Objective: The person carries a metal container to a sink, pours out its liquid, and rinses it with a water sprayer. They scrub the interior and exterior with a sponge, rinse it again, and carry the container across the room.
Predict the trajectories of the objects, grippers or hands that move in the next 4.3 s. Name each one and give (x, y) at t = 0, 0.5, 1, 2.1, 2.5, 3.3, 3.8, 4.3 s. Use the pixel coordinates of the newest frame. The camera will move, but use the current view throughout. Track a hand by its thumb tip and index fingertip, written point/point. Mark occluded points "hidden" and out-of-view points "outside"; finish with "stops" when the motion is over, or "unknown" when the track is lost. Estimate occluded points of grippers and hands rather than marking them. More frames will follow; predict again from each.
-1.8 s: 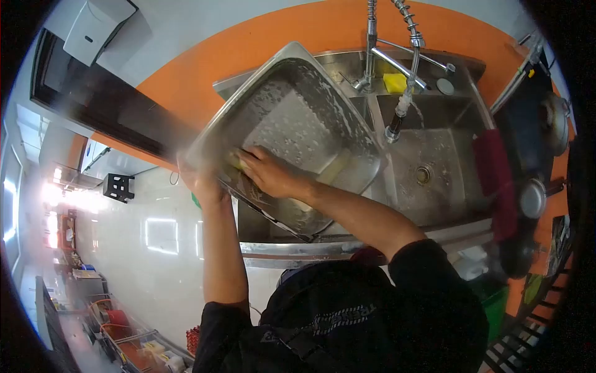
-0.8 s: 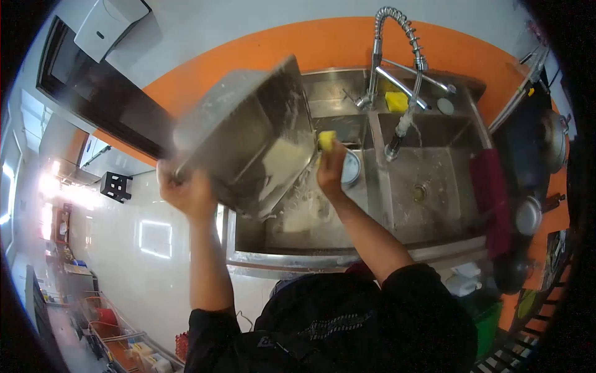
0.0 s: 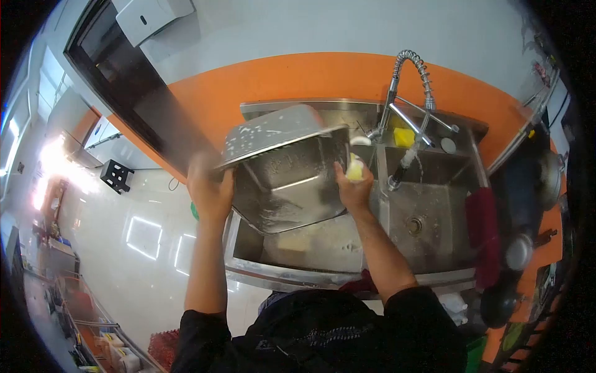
stainless steel rectangular container: (284, 170) (276, 172) (266, 179) (291, 209) (292, 212) (288, 210) (292, 215) (299, 206)
yellow sponge: (355, 169) (343, 177) (341, 173) (348, 192) stops
left hand: (225, 167)/(218, 163) (225, 189)/(221, 188) (206, 198)/(204, 188) (244, 220)/(238, 204) (243, 228)/(237, 208) (240, 228)/(235, 210) (250, 215)/(246, 207) (262, 197)/(256, 189)
right hand: (338, 166)/(343, 164) (334, 183)/(338, 173) (325, 174)/(331, 164) (419, 143)/(415, 139) (435, 148)/(430, 144) (409, 142)/(402, 144) (414, 137)/(411, 139) (413, 167)/(401, 162)

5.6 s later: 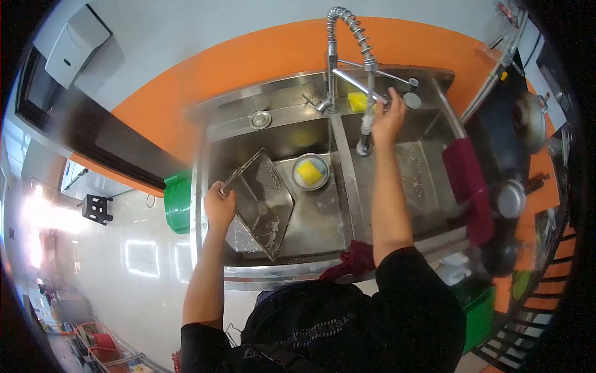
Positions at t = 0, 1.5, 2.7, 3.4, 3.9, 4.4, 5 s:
stainless steel rectangular container: (256, 205) (270, 210) (261, 201) (265, 191) (264, 189) (258, 167) (264, 170)
black and chrome water sprayer: (365, 140) (309, 145) (305, 163) (330, 164) (322, 170) (300, 172) (301, 160)
left hand: (232, 190)/(225, 190) (239, 187)/(232, 183) (251, 182)/(248, 181) (254, 203)/(256, 199) (237, 193)/(236, 189) (214, 196)/(207, 184) (226, 208)/(216, 200)
right hand: (386, 100)/(405, 92) (313, 119)/(315, 131) (318, 128)/(319, 141) (331, 135)/(335, 146) (331, 137)/(335, 150) (318, 138)/(322, 151) (309, 130)/(315, 140)

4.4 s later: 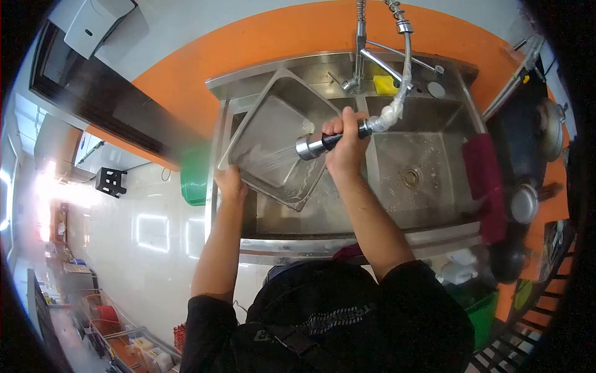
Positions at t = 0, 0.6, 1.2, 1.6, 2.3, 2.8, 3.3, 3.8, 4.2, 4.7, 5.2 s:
stainless steel rectangular container: (282, 138) (288, 141) (273, 132) (263, 127) (272, 132) (275, 150) (297, 167) (295, 173) (287, 157) (274, 139) (281, 160)
black and chrome water sprayer: (328, 141) (329, 129) (323, 150) (331, 133) (333, 149) (368, 125) (337, 120) (343, 106) (347, 129) (340, 142) (321, 147)
left hand: (235, 164)/(229, 152) (246, 177)/(237, 169) (239, 168)/(230, 147) (230, 164)/(221, 148) (234, 163)/(229, 143) (261, 174)/(261, 172) (297, 184)/(299, 182) (296, 191)/(297, 189) (265, 140)/(269, 131) (240, 156)/(229, 147) (253, 173)/(245, 158)
right hand: (348, 108)/(351, 121) (339, 100)/(344, 110) (327, 117)/(333, 131) (346, 103)/(348, 118) (340, 117)/(345, 131) (388, 94)/(392, 105) (353, 85)/(356, 97) (352, 75)/(356, 87) (365, 89)/(372, 101) (352, 104)/(358, 116) (338, 107)/(341, 120)

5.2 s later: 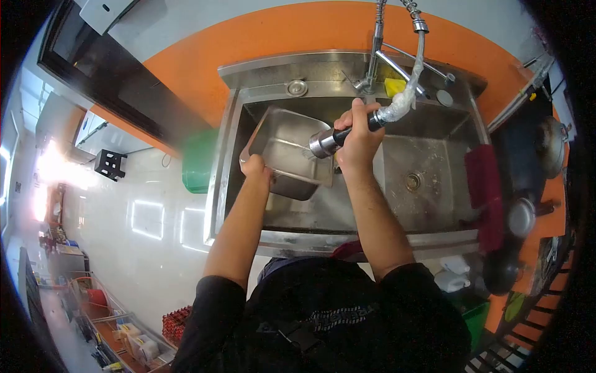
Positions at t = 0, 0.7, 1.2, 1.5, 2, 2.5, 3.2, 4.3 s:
stainless steel rectangular container: (290, 151) (300, 165) (297, 168) (300, 169) (280, 140) (261, 124) (274, 83) (313, 146)
black and chrome water sprayer: (339, 137) (355, 143) (341, 132) (373, 128) (363, 136) (385, 142) (385, 142) hidden
left hand: (261, 162)/(253, 146) (273, 173)/(266, 157) (283, 178)/(294, 162) (263, 172)/(272, 153) (232, 161)/(231, 138) (212, 167)/(204, 148) (220, 160)/(220, 163) (240, 207)/(248, 202)
right hand: (357, 101)/(359, 114) (373, 107)/(376, 121) (357, 94)/(360, 107) (380, 102)/(381, 111) (384, 104)/(385, 116) (364, 147)/(378, 148) (269, 132)/(258, 133) (381, 223)/(379, 230)

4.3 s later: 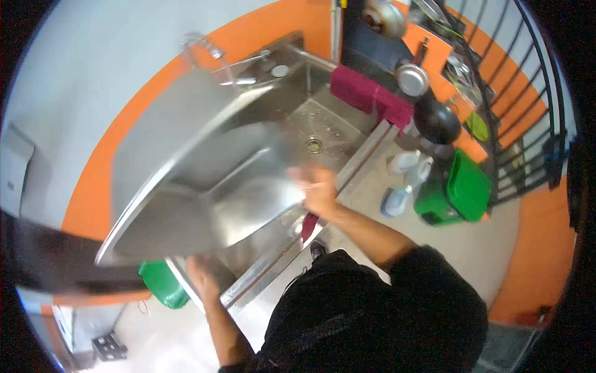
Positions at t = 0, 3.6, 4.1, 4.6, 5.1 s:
stainless steel rectangular container: (205, 173) (472, 310) (464, 324) (532, 283) (542, 242)
left hand: (201, 259)/(205, 254) (564, 192)/(569, 186) (478, 208)/(478, 210) (464, 205)/(460, 206) (494, 197)/(492, 197)
right hand: (292, 175)/(298, 181) (460, 317)/(459, 320) (455, 323)/(454, 324) (522, 291)/(523, 292) (536, 257)/(536, 257)

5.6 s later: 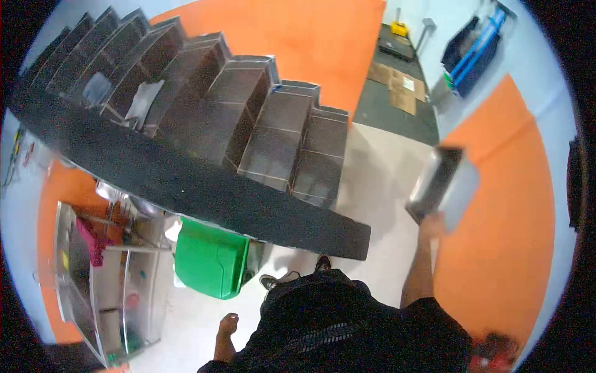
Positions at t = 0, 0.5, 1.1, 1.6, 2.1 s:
stainless steel rectangular container: (443, 188) (351, 97) (271, 166) (256, 184) hidden
left hand: (236, 317)/(237, 319) (261, 337)/(259, 335) (272, 367)/(273, 364) outside (306, 364)/(303, 362)
right hand: (431, 213)/(435, 212) (374, 123)/(377, 119) (290, 180)/(289, 178) (271, 202)/(273, 204) (299, 224)/(300, 224)

